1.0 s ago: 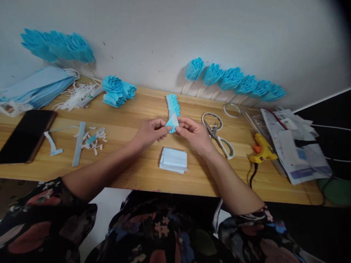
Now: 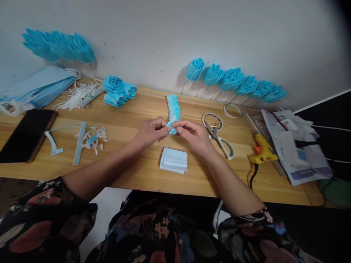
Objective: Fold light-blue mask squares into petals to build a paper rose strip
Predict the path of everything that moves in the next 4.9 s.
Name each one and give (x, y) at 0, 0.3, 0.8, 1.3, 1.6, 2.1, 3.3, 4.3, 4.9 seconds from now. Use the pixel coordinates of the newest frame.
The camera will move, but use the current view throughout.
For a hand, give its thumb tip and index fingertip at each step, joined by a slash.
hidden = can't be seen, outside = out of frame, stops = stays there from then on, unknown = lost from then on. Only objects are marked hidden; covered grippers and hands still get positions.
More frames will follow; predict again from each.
left hand: (174, 130)/(166, 132) (175, 131)/(168, 134) (177, 133)/(168, 135) (173, 133)/(167, 133) (174, 132)/(167, 133) (175, 137)/(168, 138) (176, 132)/(170, 134) (177, 131)/(169, 133) (174, 128)/(167, 131)
right hand: (175, 128)/(171, 127) (174, 128)/(173, 126) (174, 130)/(174, 122) (181, 122)/(174, 118) (176, 130)/(171, 121) (172, 131)/(175, 133) (180, 129)/(169, 128) (176, 126)/(176, 132) (173, 133)/(172, 130)

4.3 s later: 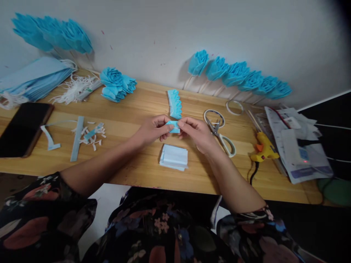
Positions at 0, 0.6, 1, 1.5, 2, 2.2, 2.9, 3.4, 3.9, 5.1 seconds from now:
right hand: (178, 122)/(177, 128) (174, 129)/(173, 126) (174, 126)/(177, 131) (174, 126)/(178, 132) (174, 126)/(178, 133) (174, 126)/(178, 133) (175, 125)/(177, 129) (174, 125)/(177, 130) (178, 121)/(179, 127) (175, 123)/(178, 129)

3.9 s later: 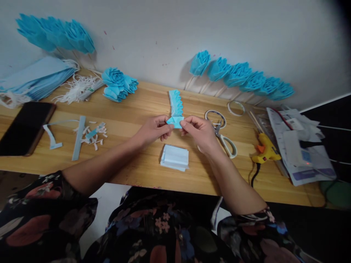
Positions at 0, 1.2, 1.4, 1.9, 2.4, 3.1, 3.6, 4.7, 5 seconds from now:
light-blue mask square petal: (175, 122) (174, 124) (174, 125) (174, 126) (175, 127) (174, 126) (175, 127) stops
right hand: (179, 122)/(181, 128) (177, 124)/(179, 130) (177, 124)/(179, 130) (176, 125)/(178, 130) (175, 127)/(180, 132) (225, 117)/(221, 116) (212, 122)/(209, 121) (180, 129)/(176, 129) (181, 130)/(175, 129)

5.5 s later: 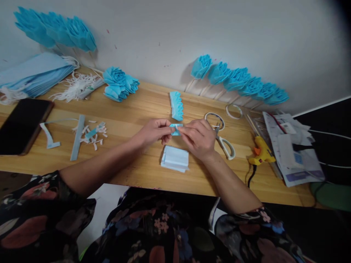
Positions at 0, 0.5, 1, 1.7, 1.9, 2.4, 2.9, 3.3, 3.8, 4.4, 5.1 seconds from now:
left hand: (176, 130)/(170, 132) (178, 128)/(172, 131) (176, 128)/(171, 131) (179, 133)/(171, 135) (177, 130)/(171, 132) (176, 127)/(170, 130) (176, 127)/(170, 129) (176, 127)/(170, 129) (175, 126)/(170, 129) (174, 123)/(171, 126) (175, 125)/(175, 122)
right hand: (181, 131)/(177, 131) (181, 132)/(176, 131) (184, 131)/(178, 125) (180, 128)/(179, 115) (182, 126)/(181, 114) (191, 121)/(187, 112) (227, 129)/(221, 126) (221, 125)/(217, 126) (220, 122)/(218, 125) (188, 124)/(191, 126) (178, 135)/(176, 119)

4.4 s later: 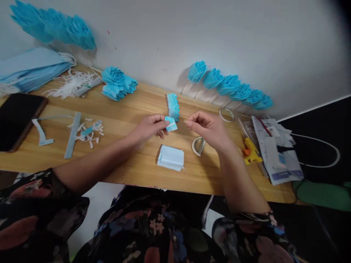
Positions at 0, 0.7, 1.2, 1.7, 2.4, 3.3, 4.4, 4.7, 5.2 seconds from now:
light-blue mask square petal: (171, 124) (171, 127) (173, 129) (172, 130) (172, 130) hidden (173, 126) (174, 125) (171, 132)
left hand: (172, 123)/(168, 126) (172, 126)/(172, 123) (171, 130)/(178, 121) (172, 130)/(179, 122) (172, 131)/(180, 125) unknown
right hand: (185, 124)/(188, 126) (175, 135)/(173, 120) (172, 137)/(172, 112) (174, 138)/(172, 112) (174, 138)/(171, 114) (180, 126)/(182, 109) (176, 130)/(177, 131) (175, 132)/(178, 135) (214, 123)/(210, 121)

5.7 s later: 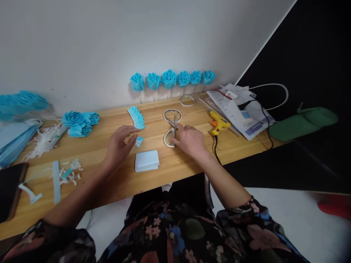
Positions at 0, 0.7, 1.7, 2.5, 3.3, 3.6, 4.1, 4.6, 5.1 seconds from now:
white-handled scissors: (174, 129) (197, 115) (167, 146) (154, 147) (161, 150) (189, 130) (181, 138) (176, 136) (161, 139)
thin white tape roll: (172, 115) (174, 115) (149, 112) (146, 120) (161, 117) (168, 111) (166, 114) stops
short white tape strip: hidden hidden hidden hidden hidden (187, 107) (172, 117) (151, 121) (155, 144)
left hand: (138, 134)/(141, 131) (168, 122)/(172, 121) (141, 111)/(145, 126) (137, 127)/(146, 134) (157, 122)/(155, 128) (168, 117)/(168, 118) (171, 118)/(167, 122) (150, 123)/(148, 127) (154, 146)/(151, 149)
right hand: (173, 138)/(178, 127) (196, 118)/(191, 114) (180, 157)/(160, 146) (161, 147)/(148, 147) (165, 153)/(156, 147) (194, 133)/(183, 127) (181, 143)/(174, 132) (190, 134)/(170, 130) (167, 137)/(159, 131)

